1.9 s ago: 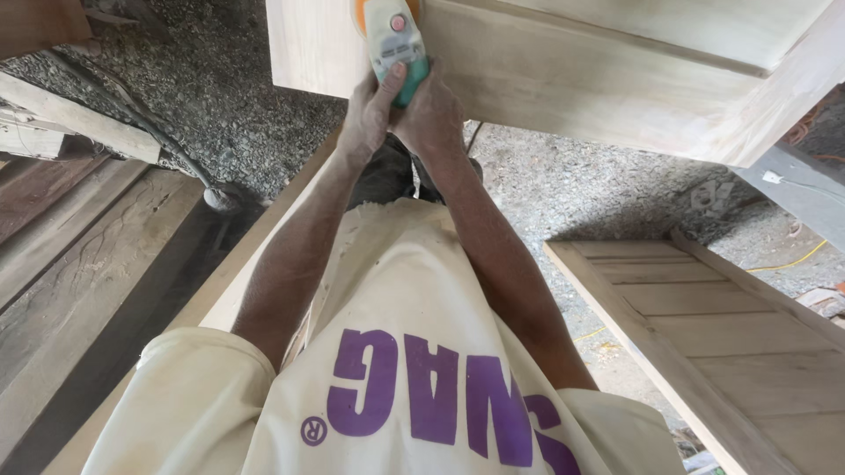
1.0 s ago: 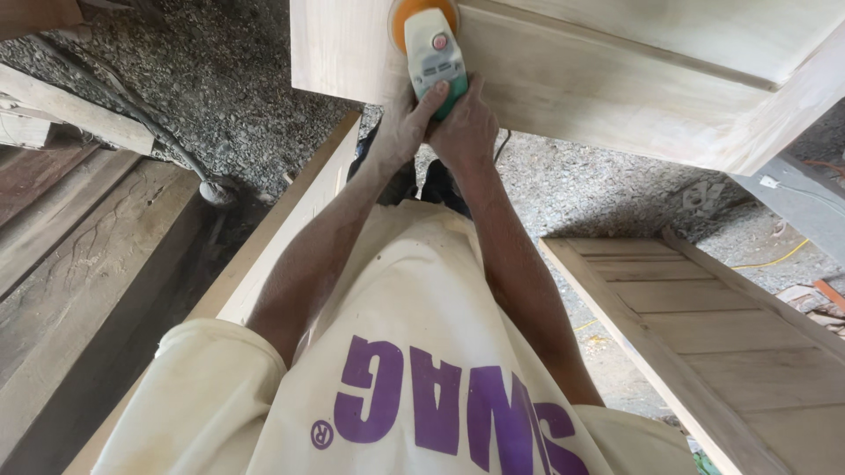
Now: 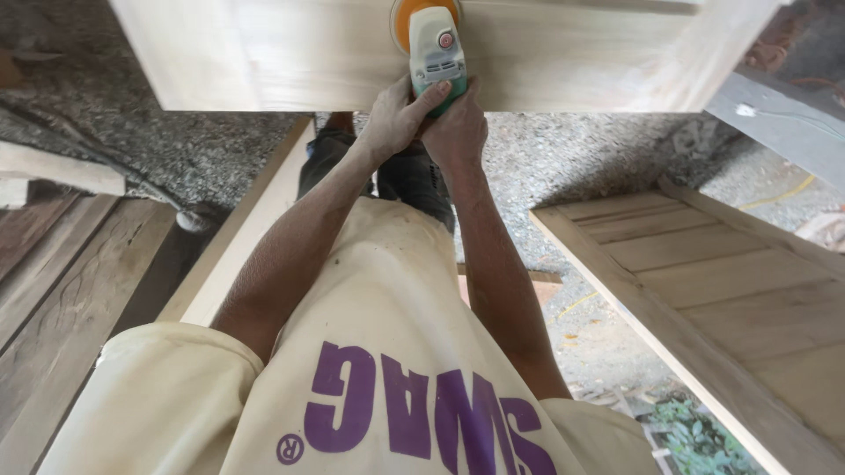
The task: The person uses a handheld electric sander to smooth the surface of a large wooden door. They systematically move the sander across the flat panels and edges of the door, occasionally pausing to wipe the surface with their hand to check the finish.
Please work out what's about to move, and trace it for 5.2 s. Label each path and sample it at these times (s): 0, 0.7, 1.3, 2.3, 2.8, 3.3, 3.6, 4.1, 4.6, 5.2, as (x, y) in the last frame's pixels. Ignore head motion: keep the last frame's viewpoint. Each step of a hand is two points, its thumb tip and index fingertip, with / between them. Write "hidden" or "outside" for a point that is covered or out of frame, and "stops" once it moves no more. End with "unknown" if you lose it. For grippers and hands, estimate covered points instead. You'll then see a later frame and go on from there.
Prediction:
green and grey electric sander with orange disc: (440, 70) (626, 78) (681, 89) (674, 113) (595, 118) (634, 117) (521, 110) (350, 104) (341, 99) (289, 96)
left hand: (443, 87)/(434, 85) (642, 98)/(608, 96) (704, 107)/(660, 105) (693, 134)/(648, 128) (613, 138)/(577, 134) (649, 138)/(605, 142) (532, 134)/(502, 132) (346, 125)/(355, 118) (336, 121)/(346, 118) (284, 116)/(305, 113)
right hand: (416, 98)/(462, 81) (587, 104)/(630, 92) (648, 101)/(683, 96) (635, 123)/(669, 120) (577, 136)/(602, 129) (591, 134)/(636, 124) (497, 135)/(535, 124) (342, 140)/(381, 110) (340, 134)/(376, 108) (289, 144)/(324, 105)

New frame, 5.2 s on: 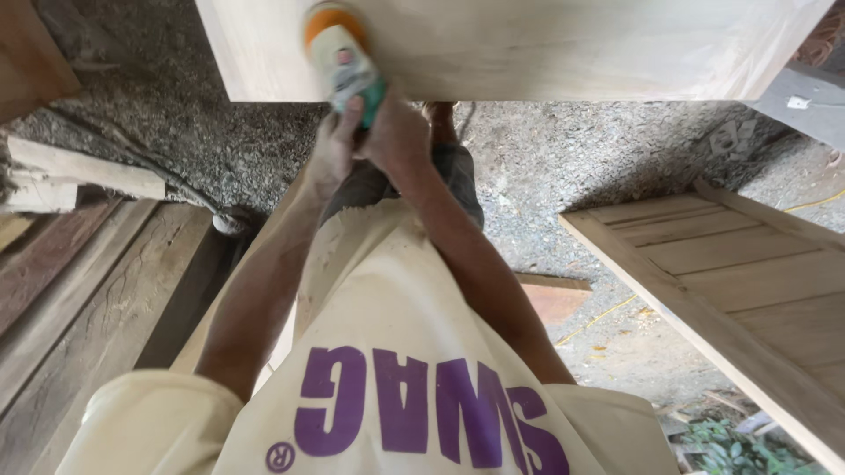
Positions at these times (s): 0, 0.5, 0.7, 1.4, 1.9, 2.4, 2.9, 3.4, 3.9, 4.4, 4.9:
green and grey electric sander with orange disc: (353, 82) (471, 89) (532, 94) (669, 80) (716, 85) (525, 88) (683, 103) (585, 98) (628, 118) (692, 116) (650, 115)
left hand: (353, 98)/(364, 100) (479, 111)/(471, 115) (546, 112)/(523, 106) (687, 101)/(637, 103) (741, 106)/(678, 106) (540, 108)/(532, 111) (704, 122)/(651, 130) (596, 117)/(559, 137) (632, 137)/(597, 162) (714, 139)/(663, 143) (669, 137)/(630, 147)
right hand: (348, 130)/(384, 91) (463, 117)/(498, 97) (515, 121)/(554, 104) (636, 102)/(675, 96) (671, 97)/(704, 99) (517, 125)/(550, 97) (661, 116)/(685, 120) (574, 119)/(596, 115) (623, 136)/(648, 131) (665, 127)/(683, 135) (632, 135)/(654, 134)

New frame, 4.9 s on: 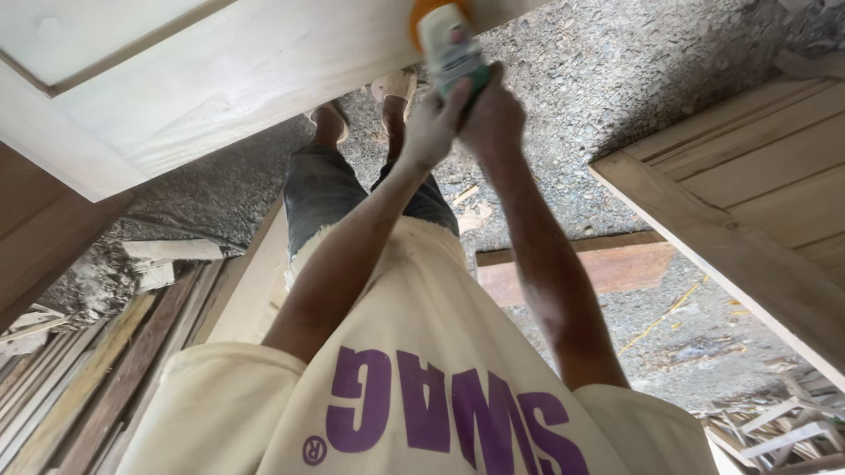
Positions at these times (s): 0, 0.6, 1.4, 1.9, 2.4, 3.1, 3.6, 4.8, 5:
green and grey electric sander with orange disc: (457, 63) (391, 87) (145, 179) (228, 128) (135, 178) (119, 188) (118, 168) (223, 166) (263, 157)
left hand: (459, 87)/(464, 105) (384, 113)/(397, 123) (128, 200)/(191, 182) (203, 158)/(252, 155) (116, 201)/(181, 194) (102, 211)/(167, 192) (105, 190)/(163, 175) (216, 188)/(254, 185) (261, 176)/(290, 181)
right hand: (453, 92)/(493, 77) (378, 116)/(421, 94) (173, 207)/(181, 174) (234, 149)/(264, 119) (147, 193)/(170, 172) (149, 198)/(157, 176) (133, 186)/(147, 159) (222, 189)/(245, 164) (261, 179)/(284, 157)

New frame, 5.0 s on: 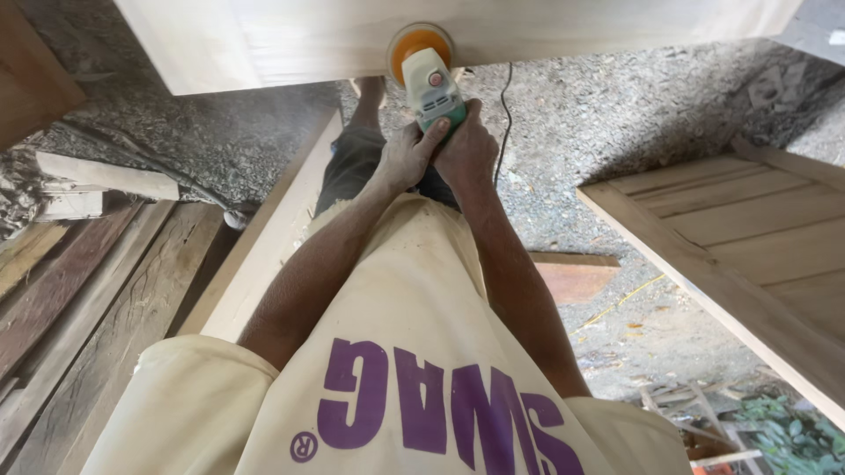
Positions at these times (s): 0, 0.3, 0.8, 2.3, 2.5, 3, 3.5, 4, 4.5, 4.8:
green and grey electric sander with orange disc: (437, 102) (495, 93) (637, 88) (309, 75) (269, 87) (473, 64) (385, 68) (603, 64) (720, 25) (613, 34)
left hand: (444, 121)/(435, 134) (504, 113)/(491, 122) (653, 109)/(610, 122) (307, 96)/(338, 103) (266, 111)/(307, 95) (474, 87)/(466, 97) (388, 89)/(406, 110) (617, 90)/(582, 104) (753, 48)/(687, 65) (630, 59)/(589, 76)
right hand: (428, 125)/(461, 108) (485, 117)/(518, 102) (614, 108)/(651, 102) (316, 124)/(348, 80) (303, 122)/(318, 93) (456, 91)/(497, 73) (386, 104)/(424, 77) (575, 88)/(618, 76) (672, 52)/(708, 44) (578, 62)/(615, 52)

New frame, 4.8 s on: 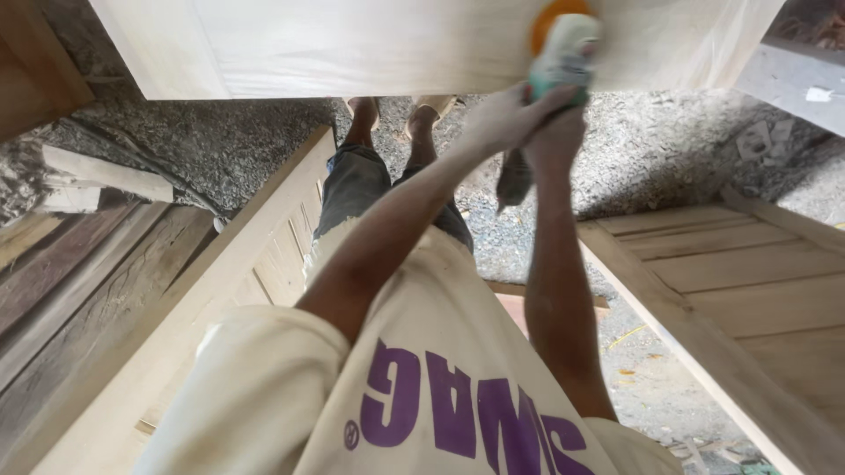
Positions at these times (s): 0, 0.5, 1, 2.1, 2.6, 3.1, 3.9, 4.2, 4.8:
green and grey electric sander with orange disc: (560, 73) (276, 67) (324, 68) (659, 51) (644, 45) (331, 34) (429, 19) (560, 46) (659, 67)
left hand: (566, 96)/(540, 110) (258, 84)/(304, 98) (317, 86)/(346, 114) (669, 79)/(621, 105) (450, 90)/(451, 28) (229, 23)/outside (284, 51)/outside (411, 73)/outside (572, 121)/(565, 96)
right hand: (529, 96)/(567, 90) (282, 111)/(314, 75) (329, 100)/(363, 78) (620, 77)/(676, 67) (591, 82)/(635, 67) (316, 88)/(362, 37) (399, 65)/(459, 30) (524, 89)/(580, 59) (612, 86)/(639, 84)

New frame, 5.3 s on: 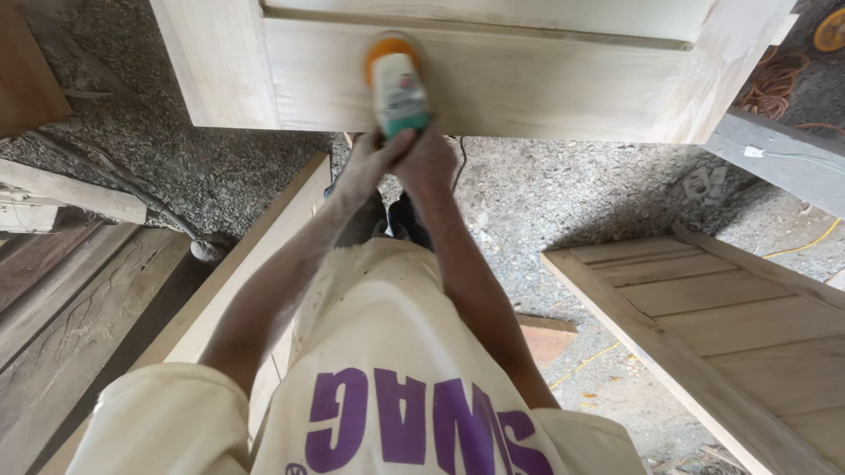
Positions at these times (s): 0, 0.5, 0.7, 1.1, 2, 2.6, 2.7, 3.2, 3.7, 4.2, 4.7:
green and grey electric sander with orange disc: (403, 104) (325, 128) (415, 127) (625, 133) (543, 130) (597, 131) (617, 136) (389, 112) (348, 131) (360, 137) (414, 152)
left hand: (405, 134)/(400, 130) (340, 152)/(350, 133) (425, 161)/(412, 154) (389, 98)/(344, 41) outside (489, 133)/(485, 111) (486, 167)/(474, 150) (381, 146)/(377, 137) (355, 156)/(362, 160) (366, 167)/(367, 173) (428, 181)/(425, 172)
right hand: (386, 134)/(418, 124) (334, 152)/(360, 140) (409, 156)/(439, 137) (586, 155)/(632, 140) (511, 146)/(552, 139) (556, 150)/(594, 139) (573, 147)/(591, 143) (375, 144)/(411, 129) (351, 158)/(384, 137) (355, 166)/(384, 148) (420, 176)/(442, 160)

